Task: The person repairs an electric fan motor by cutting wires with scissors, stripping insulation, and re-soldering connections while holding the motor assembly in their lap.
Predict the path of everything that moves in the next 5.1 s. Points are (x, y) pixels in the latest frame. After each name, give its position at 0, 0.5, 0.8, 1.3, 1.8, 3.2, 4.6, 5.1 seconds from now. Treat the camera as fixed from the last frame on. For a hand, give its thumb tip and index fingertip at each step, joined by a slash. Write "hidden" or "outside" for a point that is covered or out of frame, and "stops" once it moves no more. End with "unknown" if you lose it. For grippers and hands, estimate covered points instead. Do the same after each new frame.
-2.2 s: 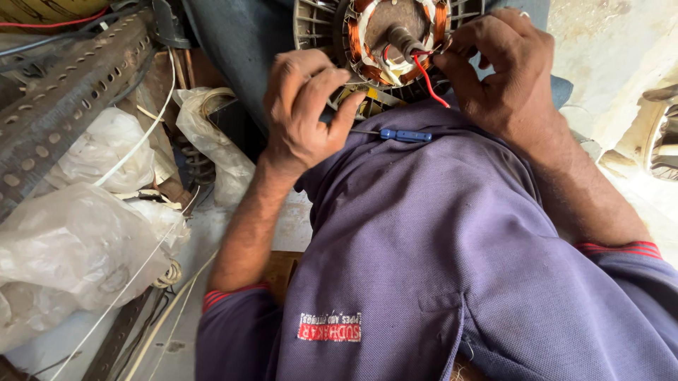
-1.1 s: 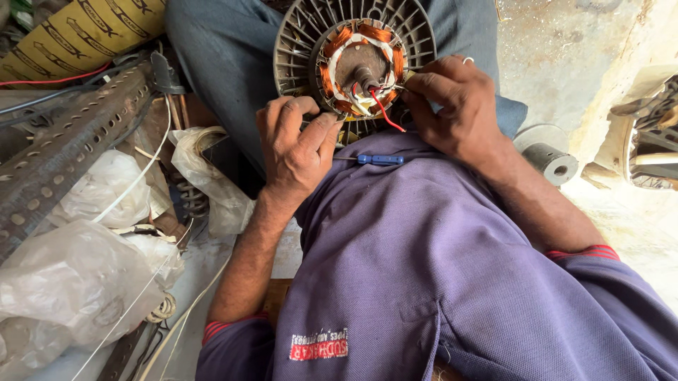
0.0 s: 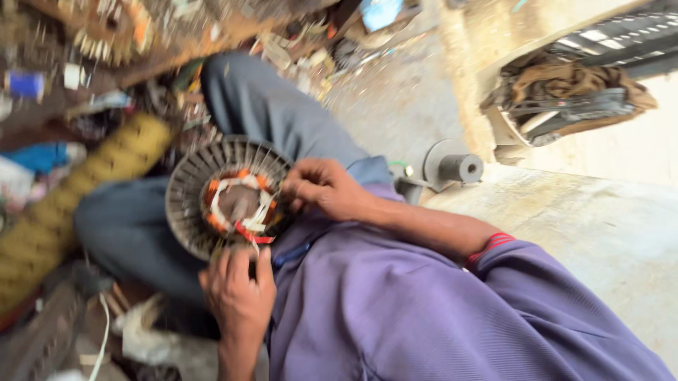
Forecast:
copper-wound fan stator with shaft: (239, 203) (235, 203) (226, 210) (224, 211) (224, 214) (224, 208) (230, 209) (232, 205)
white tying thread: (255, 246) (255, 248) (254, 249) (258, 242) (247, 245) hidden (244, 232) (248, 235)
left hand: (266, 253)/(256, 255) (304, 275)/(304, 277) (285, 283)/(278, 281) (239, 252)/(234, 246) (242, 255)/(235, 255) (252, 241)/(246, 241) (245, 239)/(241, 232) (247, 252)/(243, 245)
right hand: (289, 187)/(287, 192) (284, 205)/(277, 212) (276, 211)/(276, 219) (273, 238)/(276, 236) (266, 246)/(261, 235) (258, 237)/(242, 226) (258, 236)/(248, 235) (260, 239)/(254, 213)

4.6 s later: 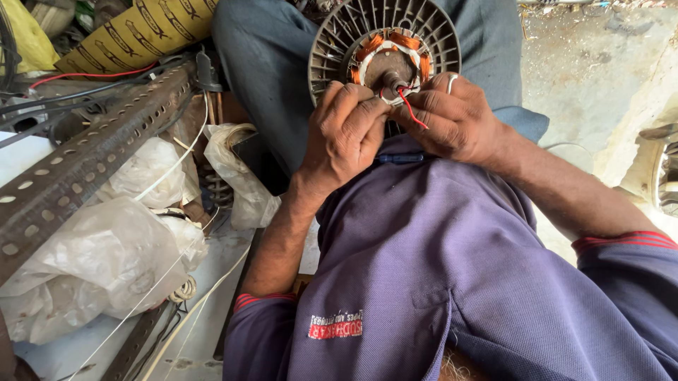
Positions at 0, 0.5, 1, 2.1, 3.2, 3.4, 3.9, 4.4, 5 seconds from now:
left hand: (382, 111)/(386, 101) (370, 127)/(372, 117) (373, 125)/(374, 116) (382, 121)/(384, 119) (375, 131)/(373, 129) (376, 128)/(374, 129) (375, 126)/(375, 128) (391, 135)/(391, 128) (385, 101)/(376, 71)
right hand: (396, 116)/(395, 107) (393, 120)/(410, 88) (392, 111)/(399, 90) (395, 81)/(423, 88) (399, 110)/(389, 88) (395, 109)/(389, 92) (399, 94)/(396, 86) (401, 104)/(395, 101) (405, 109)/(404, 109)

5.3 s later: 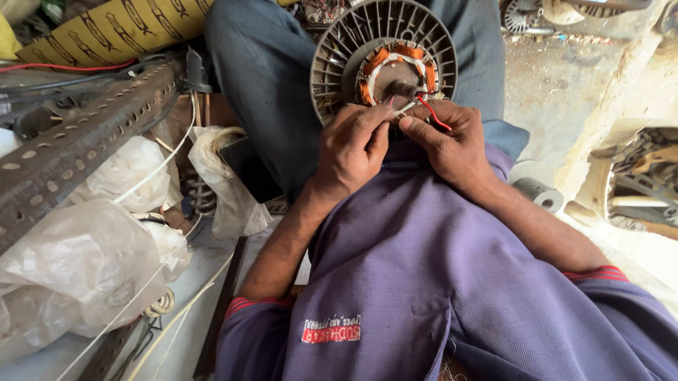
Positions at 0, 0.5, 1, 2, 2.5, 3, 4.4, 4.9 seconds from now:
copper-wound fan stator with shaft: (397, 80) (395, 81) (395, 83) (397, 83) (398, 97) (396, 86) (391, 88) (387, 90)
white tying thread: (402, 110) (401, 112) (401, 111) (402, 125) (374, 139) (372, 138) (391, 146) (322, 124)
left hand: (385, 117)/(383, 105) (392, 111)/(392, 101) (389, 127)/(384, 111) (404, 147)/(406, 138) (373, 137)/(372, 129) (381, 129)/(379, 120) (395, 131)/(397, 130) (310, 103)/(316, 99)
right hand: (406, 122)/(406, 124) (406, 119)/(414, 116) (404, 124)/(403, 126) (402, 133)/(401, 140) unknown

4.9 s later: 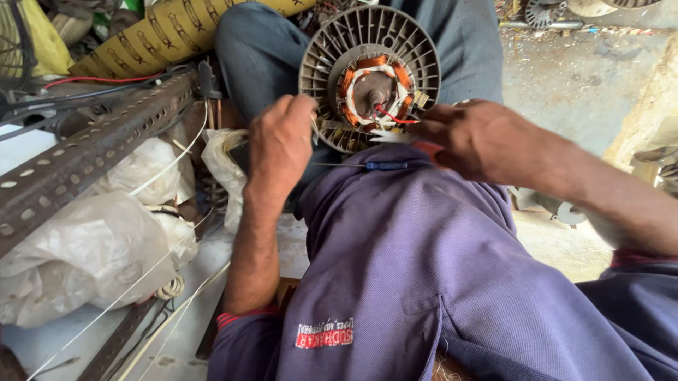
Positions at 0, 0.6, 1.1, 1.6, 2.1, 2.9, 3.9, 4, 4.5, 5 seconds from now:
orange-handled scissors: (411, 141) (482, 79) (464, 106) (458, 116) (426, 135) (399, 131) (404, 65) (398, 66) (398, 72) (412, 63)
left hand: (303, 108)/(309, 104) (386, 129)/(384, 121) (397, 130)/(397, 122) (402, 130)/(373, 107) (380, 129)/(372, 126) (378, 129)/(372, 130) (392, 134)/(387, 113) (391, 137)/(388, 118) (387, 140)/(372, 117) (349, 97)/(346, 84)
right hand: (431, 160)/(411, 129) (482, 114)/(484, 64) (468, 135)/(465, 96) (466, 142)/(461, 105) (443, 155)/(427, 123) (422, 150)/(411, 121) (413, 120)/(394, 101) (404, 122)/(392, 109) (399, 130)/(395, 109) (433, 87)/(428, 64)

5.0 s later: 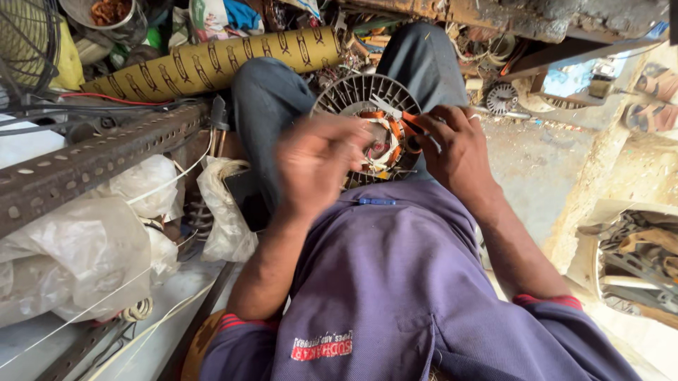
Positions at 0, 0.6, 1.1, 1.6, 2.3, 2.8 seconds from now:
copper-wound fan stator with shaft: (377, 142) (373, 144) (409, 5) outside outside outside
orange-handled scissors: (403, 116) (425, 123) stops
small steel cup: hidden (478, 128) (667, 4) hidden hidden hidden
left hand: (352, 134)/(350, 124) (390, 140)/(388, 125) outside outside outside (382, 22)/outside
right hand: (420, 138)/(416, 118) (472, 141)/(498, 115) (636, 67)/(677, 21) outside (603, 124)/(602, 126) unknown

